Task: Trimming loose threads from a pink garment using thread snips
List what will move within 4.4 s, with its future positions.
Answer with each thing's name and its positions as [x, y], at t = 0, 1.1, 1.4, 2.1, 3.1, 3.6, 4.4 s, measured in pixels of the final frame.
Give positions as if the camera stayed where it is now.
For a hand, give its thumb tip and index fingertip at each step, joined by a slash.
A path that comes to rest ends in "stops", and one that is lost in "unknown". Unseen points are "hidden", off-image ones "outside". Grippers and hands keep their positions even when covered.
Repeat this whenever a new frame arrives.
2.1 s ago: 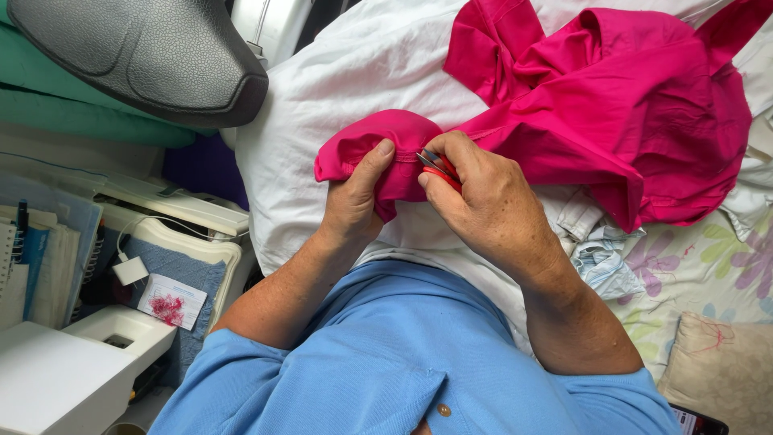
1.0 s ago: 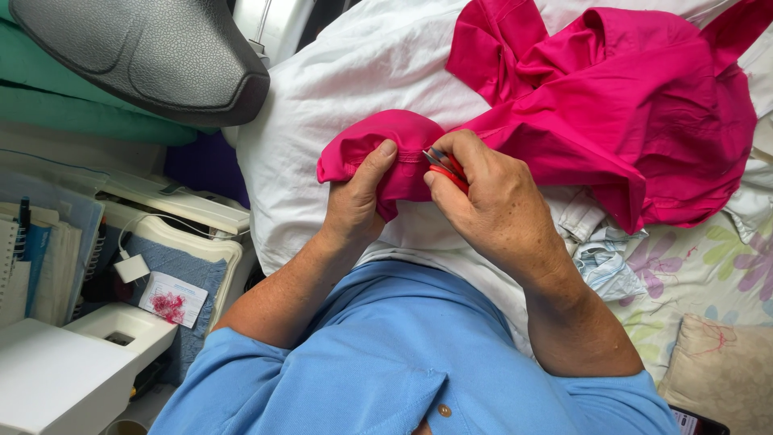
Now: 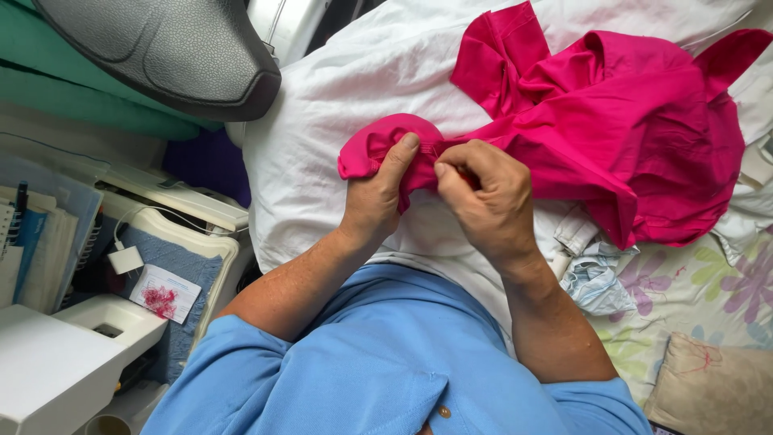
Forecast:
pink garment: [582, 130] [616, 136] [614, 130] [593, 131] [575, 129] stops
red thread snips: [466, 176] [672, 358] hidden hidden [501, 123] [458, 159] [456, 157]
left hand: [416, 139]/[419, 140] [411, 98]/[423, 104] [402, 84]/[409, 93] [395, 111]/[394, 115] [404, 121]/[407, 114] [403, 127]/[408, 115] [405, 133]/[415, 122]
right hand: [435, 161]/[435, 165] [684, 325]/[681, 328] [665, 323]/[687, 318] [463, 131]/[456, 128] [469, 126]/[468, 115] [432, 173]/[434, 160] [435, 168]/[439, 159]

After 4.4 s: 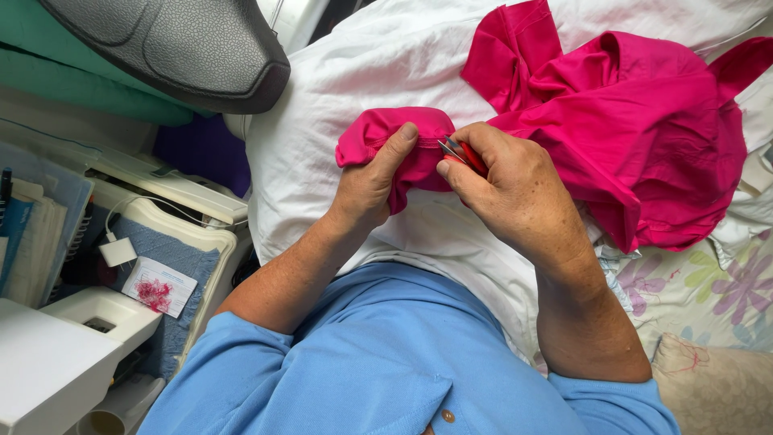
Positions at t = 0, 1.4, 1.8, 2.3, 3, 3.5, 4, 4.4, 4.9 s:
red thread snips: [465, 156] [473, 161] [470, 161] [469, 159] [468, 168] [481, 156] [489, 149] [471, 165] [471, 166]
left hand: [412, 128]/[421, 117] [421, 138]/[424, 127] [422, 140]/[425, 128] [422, 140]/[426, 127] [426, 146]/[432, 131] [421, 141]/[425, 127] stops
right hand: [443, 166]/[447, 157] [445, 170]/[451, 160] [444, 168]/[454, 161] [446, 167]/[450, 151] [441, 167]/[449, 146] [452, 163]/[449, 153] [461, 153]/[457, 132] [450, 174]/[453, 164] [450, 172]/[452, 162]

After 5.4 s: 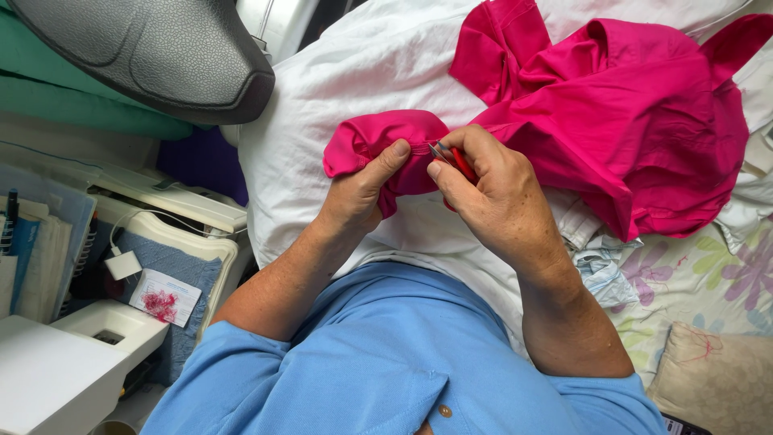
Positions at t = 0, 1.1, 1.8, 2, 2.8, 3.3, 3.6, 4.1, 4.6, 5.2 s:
red thread snips: [457, 161] [456, 165] [468, 156] [479, 152] [457, 162] [456, 163] [455, 161] [456, 162] [457, 164] [464, 163]
left hand: [408, 143]/[410, 125] [430, 157]/[429, 135] [417, 147]/[416, 128] [426, 156]/[422, 134] [412, 144]/[411, 124] [415, 146]/[416, 126] [415, 144]/[415, 123] [419, 147]/[418, 125] [425, 150]/[421, 124] [437, 149]/[432, 127]
right hand: [434, 168]/[436, 159] [430, 164]/[436, 139] [436, 157]/[437, 144] [446, 153]/[449, 156] [435, 173]/[438, 162] [434, 171]/[438, 159] [434, 169]/[439, 157] [433, 171]/[438, 159] [431, 168]/[439, 144] [445, 166]/[450, 141]

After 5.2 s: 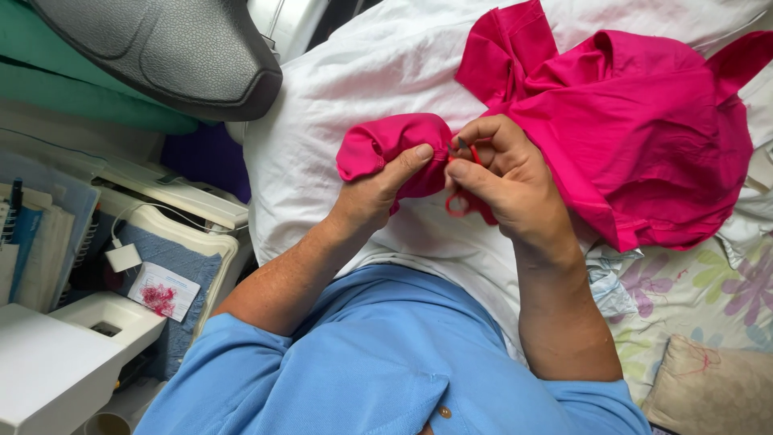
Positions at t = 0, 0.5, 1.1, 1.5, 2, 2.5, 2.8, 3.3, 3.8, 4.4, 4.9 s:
red thread snips: [472, 164] [480, 170] [496, 158] [474, 156] [678, 252] [673, 290] [529, 200] [467, 176] [466, 172] [467, 166] [457, 159]
left hand: [445, 150]/[440, 128] [420, 136]/[419, 122] [420, 134]/[420, 120] [423, 139]/[420, 124] [408, 132]/[416, 120] [419, 139]/[426, 131] [426, 158]/[435, 138] [425, 160]/[433, 141] [427, 161]/[434, 144] [427, 156]/[436, 136] [425, 151]/[433, 138]
right hand: [452, 167]/[458, 142] [446, 164]/[453, 143] [463, 150]/[464, 135] [449, 151]/[452, 159] [692, 206]/[690, 216] [674, 271]/[686, 267] [510, 207]/[514, 171] [451, 187]/[446, 168] [453, 184]/[447, 173] [450, 177]/[442, 161] [445, 169]/[449, 147]

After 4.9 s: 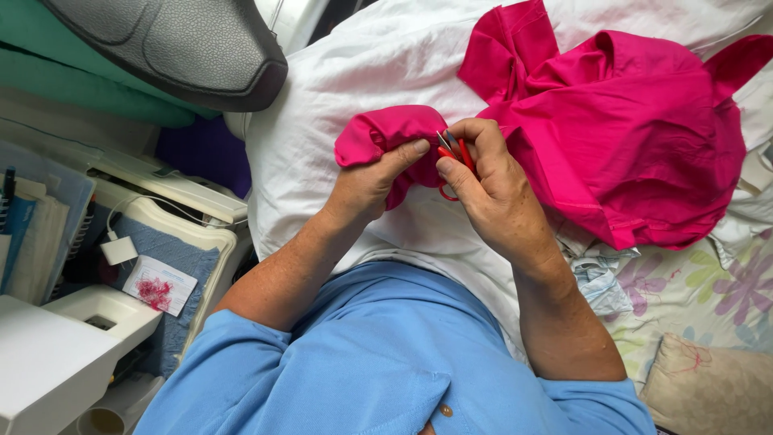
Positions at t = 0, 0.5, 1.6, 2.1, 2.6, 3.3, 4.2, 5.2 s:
red thread snips: [457, 152] [484, 156] [489, 164] [500, 148] [508, 149] [475, 160] [465, 156] [470, 157]
left hand: [425, 144]/[433, 131] [431, 144]/[429, 120] [433, 142]/[431, 118] [434, 139]/[434, 118] [423, 136]/[422, 115] [428, 134]/[426, 116] [433, 145]/[431, 125] [424, 138]/[423, 122]
right hand: [444, 162]/[449, 140] [454, 150]/[465, 135] [456, 143]/[457, 123] [469, 131]/[467, 130] [478, 131]/[476, 127] [451, 169]/[450, 153] [447, 163]/[451, 151] [443, 169]/[447, 158]

